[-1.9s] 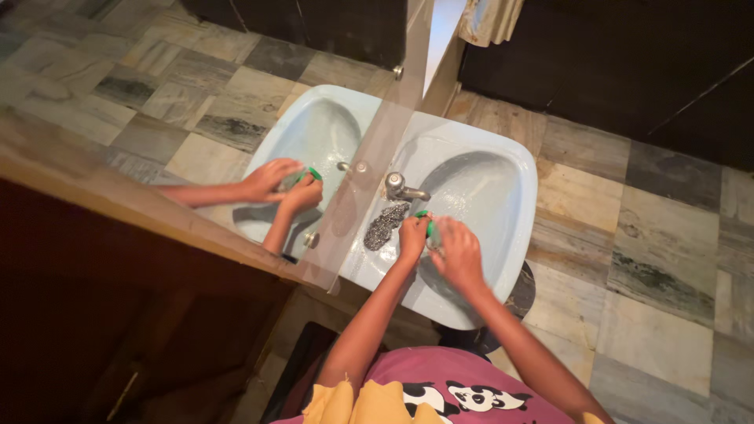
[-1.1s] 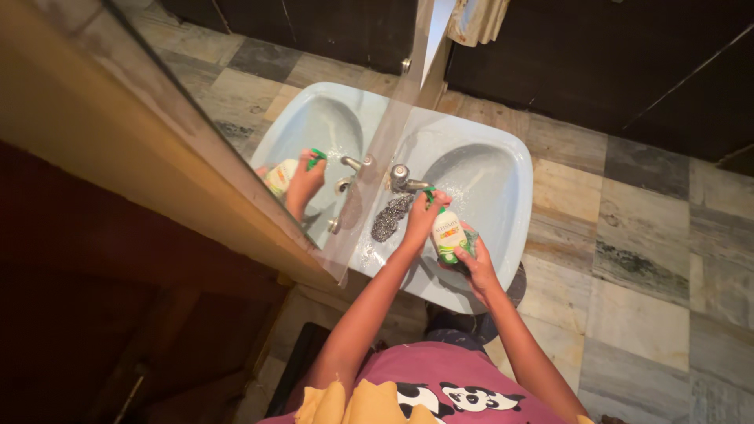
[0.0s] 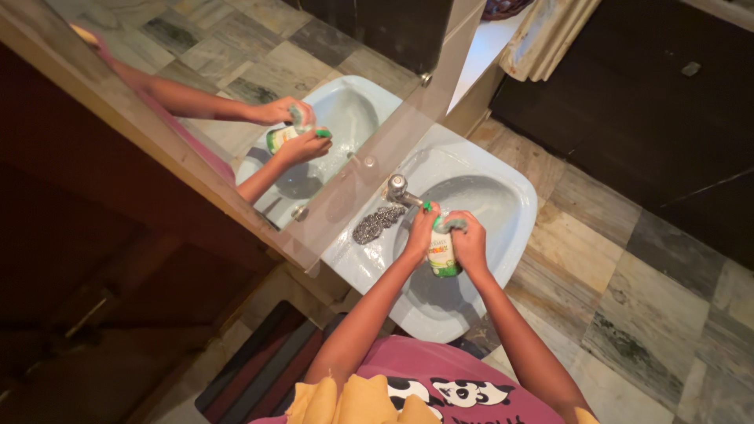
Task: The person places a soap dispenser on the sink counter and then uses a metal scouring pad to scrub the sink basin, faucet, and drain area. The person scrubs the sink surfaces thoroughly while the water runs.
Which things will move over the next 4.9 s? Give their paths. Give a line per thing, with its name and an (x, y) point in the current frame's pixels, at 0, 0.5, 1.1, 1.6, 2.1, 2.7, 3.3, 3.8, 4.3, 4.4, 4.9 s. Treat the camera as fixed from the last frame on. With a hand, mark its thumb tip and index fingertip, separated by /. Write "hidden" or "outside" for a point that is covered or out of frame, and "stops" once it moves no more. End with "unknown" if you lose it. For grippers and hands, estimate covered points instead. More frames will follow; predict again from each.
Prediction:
white soap dispenser with green pump: (441, 249) (433, 246) (435, 242) (428, 244) (440, 239) (437, 246) (436, 246) (433, 239) (445, 234) (444, 233) (431, 237)
green scouring pad: (455, 225) (440, 240) (440, 270) (439, 227) (464, 260) (451, 235) (457, 225) (459, 258) (446, 256) (442, 251) (443, 235)
left hand: (435, 208)/(439, 210) (432, 211)/(435, 211) (431, 204)/(433, 206) (431, 202)/(432, 208) (436, 200)/(440, 204) (441, 203)/(447, 217) (429, 202)/(435, 216) (425, 194)/(432, 207) (447, 207)/(451, 211) (445, 208)/(452, 212) (433, 205)/(450, 200)
right hand: (457, 228)/(447, 223) (444, 244)/(438, 234) (436, 279)/(420, 261) (433, 236)/(443, 212) (439, 265)/(458, 241) (449, 244)/(448, 227) (447, 224)/(441, 219) (437, 263)/(454, 237) (437, 266)/(442, 238) (442, 261)/(440, 232) (442, 253)/(441, 222)

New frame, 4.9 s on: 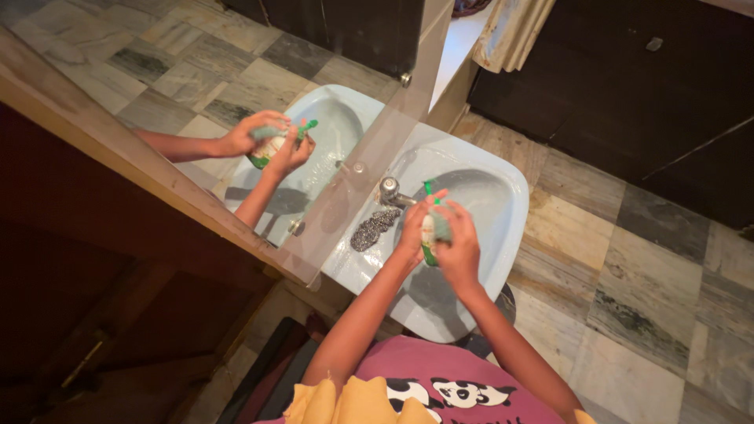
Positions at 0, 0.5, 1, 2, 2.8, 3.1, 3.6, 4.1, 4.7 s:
white soap dispenser with green pump: (430, 230) (438, 221) (435, 233) (453, 229) (444, 232) (440, 235) (437, 236) (434, 238) (430, 242)
green scouring pad: (442, 226) (457, 234) (449, 222) (483, 187) (466, 204) (465, 209) (487, 192) (470, 218) (483, 197)
left hand: (428, 197)/(445, 191) (428, 192)/(442, 189) (433, 195)/(453, 197) (456, 229)/(458, 202) (441, 227)/(453, 220) (436, 228)/(453, 225) (425, 228)/(451, 230) (443, 247)/(438, 229) (438, 258)/(419, 225)
right hand: (443, 244)/(439, 213) (431, 243)/(458, 212) (438, 219)/(440, 205) (465, 180)/(462, 191) (480, 207)/(466, 191) (476, 214)/(459, 195) (478, 197)/(479, 180) (474, 228)/(472, 207) (492, 215)/(480, 185)

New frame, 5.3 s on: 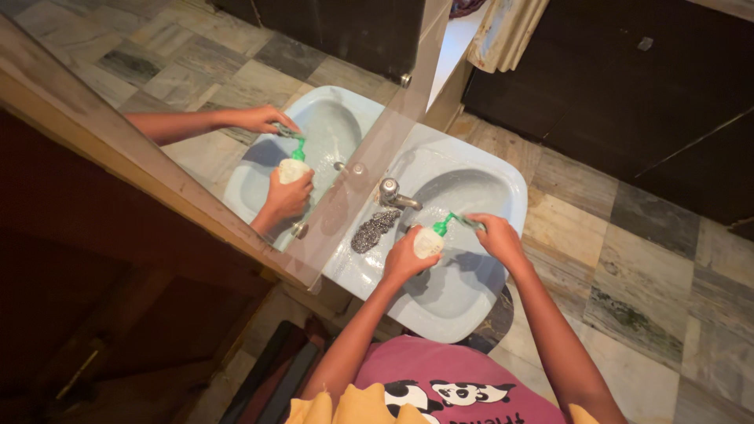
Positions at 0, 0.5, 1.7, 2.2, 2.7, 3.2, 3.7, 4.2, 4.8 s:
white soap dispenser with green pump: (429, 241) (433, 196) (416, 158) stops
green scouring pad: (470, 223) (469, 248) (477, 262) (474, 257) (475, 248) (369, 242) (382, 259) (374, 205) (359, 269)
steel wool scrubber: (373, 231) (373, 231) hidden (363, 245) (443, 246) (439, 238) stops
left hand: (439, 258)/(420, 227) (445, 203)/(426, 185) (417, 167)/(401, 137) (389, 234)/(390, 213) (430, 246)/(426, 222) (344, 251)/(347, 227) (339, 266)/(346, 244) (343, 270)/(346, 255) (333, 267)/(333, 251)
right hand: (480, 231)/(468, 216) (477, 258)/(464, 241) (481, 269)/(474, 254) (478, 264)/(471, 251) (476, 248)/(483, 236) (375, 251)/(367, 241) (384, 273)/(371, 255) (368, 216)/(369, 197) (343, 286)/(338, 265)

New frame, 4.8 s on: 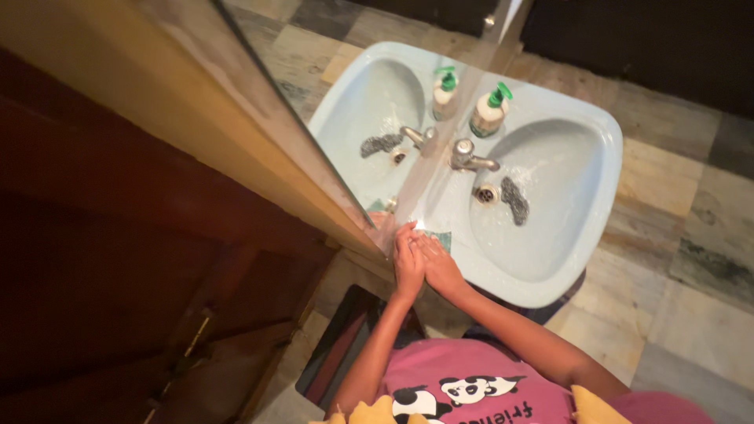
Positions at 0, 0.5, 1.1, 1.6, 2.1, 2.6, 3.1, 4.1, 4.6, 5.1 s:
green scouring pad: (436, 243) (499, 276) (449, 244) (549, 301) (570, 242) (584, 199) (488, 248) (500, 238) (494, 174) (553, 161)
steel wool scrubber: (515, 200) (515, 200) (515, 200) (515, 200) (515, 200) (515, 200) (515, 200) (491, 219) (504, 188) (576, 157)
left hand: (413, 244)/(413, 228) (421, 258)/(426, 241) (410, 258)/(414, 247) (437, 265)/(446, 255) (452, 256)/(462, 247) (459, 223)/(461, 211) (465, 219)/(463, 206) (468, 214)/(468, 202) stops
right hand: (421, 260)/(414, 240) (469, 299)/(485, 269) (425, 257)/(434, 230) (533, 330)/(536, 293) (552, 260)/(557, 240) (585, 205)/(581, 194) (486, 249)/(480, 247) (510, 254)/(497, 242) (467, 196)/(463, 177) (526, 191)/(551, 162)

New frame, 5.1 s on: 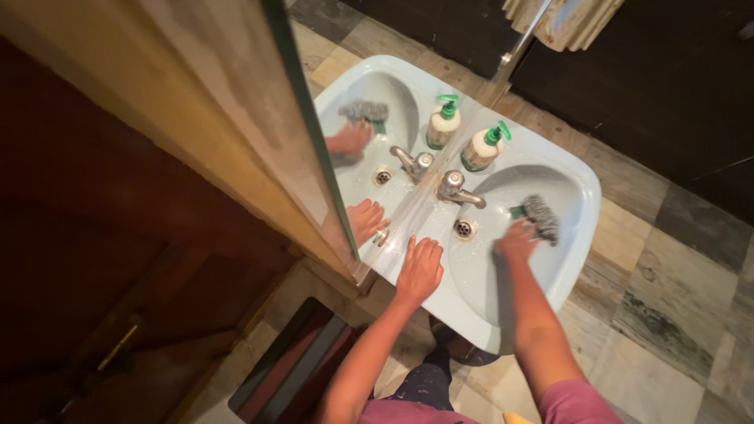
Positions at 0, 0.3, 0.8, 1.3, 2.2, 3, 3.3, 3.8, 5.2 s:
green scouring pad: (518, 216) (461, 250) (475, 310) (496, 223) (479, 209) (447, 243) (435, 263) stops
steel wool scrubber: (541, 218) (494, 239) (494, 239) (494, 239) (494, 239) (494, 239) (490, 247) (484, 259) (476, 233)
left hand: (437, 263)/(439, 251) (438, 268)/(441, 256) (439, 269)/(442, 255) (440, 266)/(442, 253) (440, 264)/(442, 250) (438, 272)/(439, 261) (438, 272)/(440, 258) (434, 268)/(437, 250) (459, 186)/(453, 184)
right hand: (490, 240)/(516, 215) (447, 271)/(449, 250) (459, 301)/(459, 282) (461, 207)/(468, 188) (466, 200)/(476, 188) (450, 212)/(451, 209) (490, 217)/(482, 217) (463, 278)/(475, 260) (483, 217)/(476, 207)

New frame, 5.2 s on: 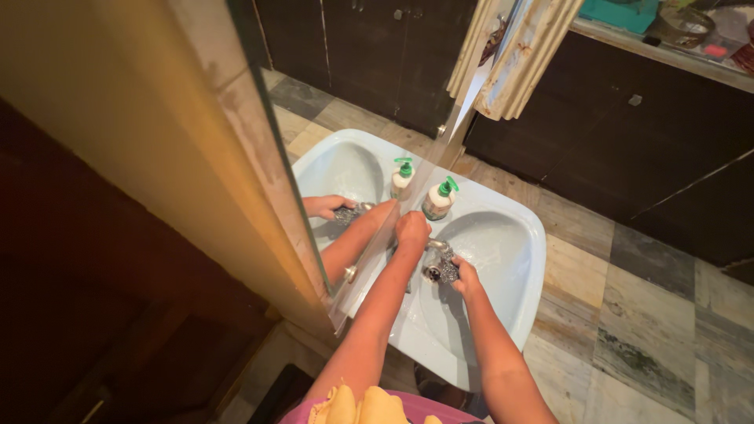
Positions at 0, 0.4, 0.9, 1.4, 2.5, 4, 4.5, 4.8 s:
green scouring pad: (392, 276) (392, 276) (392, 276) (392, 276) (455, 185) (458, 198) stops
steel wool scrubber: (444, 266) (443, 268) (444, 275) (458, 290) (460, 309) (386, 287) (389, 272) (394, 269)
left hand: (424, 225)/(419, 224) (427, 227)/(418, 226) (424, 233)/(422, 232) (414, 260)/(425, 231) (469, 192)/(449, 190) (383, 315)/(388, 307) (384, 314)/(389, 306) (395, 301)/(397, 289)
right hand: (448, 251)/(441, 243) (444, 255)/(437, 245) (445, 258)/(438, 248) (459, 277)/(448, 266) (468, 299)/(457, 289) (387, 305)/(386, 292) (391, 288)/(389, 277) (395, 283)/(393, 268)

